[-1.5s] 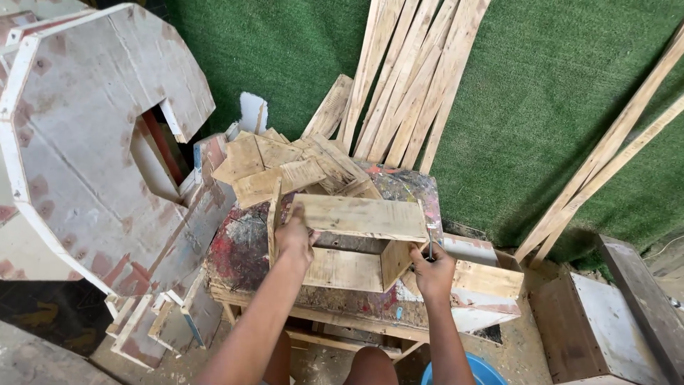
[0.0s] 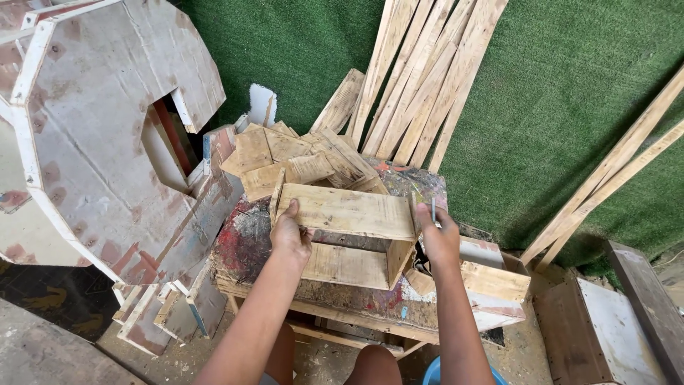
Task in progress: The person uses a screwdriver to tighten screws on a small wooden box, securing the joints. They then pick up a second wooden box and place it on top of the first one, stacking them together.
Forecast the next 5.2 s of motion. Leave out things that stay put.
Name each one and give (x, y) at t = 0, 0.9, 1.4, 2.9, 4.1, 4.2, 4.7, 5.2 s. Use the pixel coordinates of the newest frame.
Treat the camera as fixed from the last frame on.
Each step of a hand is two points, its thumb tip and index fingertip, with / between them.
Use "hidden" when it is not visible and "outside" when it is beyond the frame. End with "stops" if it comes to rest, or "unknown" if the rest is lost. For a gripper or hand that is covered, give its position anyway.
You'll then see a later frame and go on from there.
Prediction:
black-handled screwdriver: (435, 217) (421, 224) (414, 213) (425, 228) hidden hidden hidden hidden
left hand: (293, 199)/(293, 210) (298, 183)/(303, 197) (297, 182)/(304, 199) (294, 211)/(285, 213) (306, 226)/(288, 182) (306, 224)/(287, 182) (316, 226)/(289, 190) (326, 210)/(295, 171)
right hand: (419, 204)/(421, 208) (383, 232)/(419, 199) (392, 240)/(404, 183) (402, 254)/(407, 203) (403, 257)/(406, 203) (402, 256)/(406, 202) (429, 215)/(427, 183) (441, 202)/(431, 186)

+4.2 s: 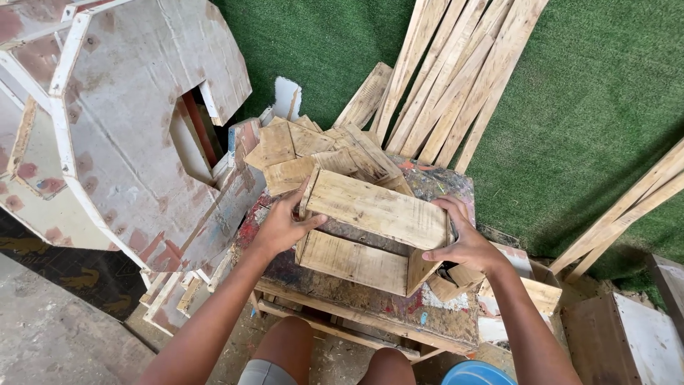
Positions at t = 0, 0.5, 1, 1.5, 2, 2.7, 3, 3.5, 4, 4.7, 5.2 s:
black-handled screwdriver: hidden hidden hidden hidden (449, 237) (446, 233) (448, 232) (447, 232) (452, 234) (455, 245) (459, 250)
left hand: (325, 225)/(308, 179) (335, 227)/(310, 189) (347, 212)/(316, 169) (348, 238)/(322, 162) (334, 231)/(328, 173) (333, 226)/(326, 174) (334, 222)/(326, 171) (334, 222)/(325, 172) (332, 220)/(327, 174) (329, 220)/(328, 171) (337, 224)/(333, 172)
right hand: (424, 262)/(431, 205) (456, 222)/(454, 186) (469, 208)/(458, 189) (422, 240)/(446, 190) (430, 260)/(434, 210) (427, 254)/(434, 208) (427, 249)/(434, 204) (430, 252)/(436, 203) (428, 251)/(434, 202) (423, 257)/(441, 200) (430, 255)/(450, 204)

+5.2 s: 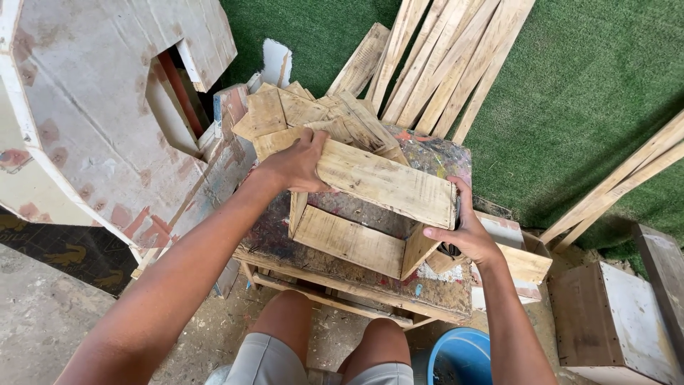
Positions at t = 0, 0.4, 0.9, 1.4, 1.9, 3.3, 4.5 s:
rectangular wooden board: (385, 183) (383, 184) (381, 189) (381, 194) (377, 203) (353, 291) (244, 147)
black-handled screwdriver: (456, 225) (455, 226) (456, 234) (456, 240) (460, 247) (436, 304) (448, 264)
left hand: (331, 199)/(326, 143) (339, 200)/(320, 125) (312, 185)/(308, 139) (307, 192)/(314, 143) (305, 205)/(304, 149) (345, 267)/(281, 195) (235, 160)/(225, 161)
right hand: (427, 230)/(449, 177) (427, 229)/(448, 182) (431, 237)/(453, 186) (424, 247)/(457, 177) (426, 263)/(453, 194) (398, 285)/(452, 293) (431, 254)/(436, 253)

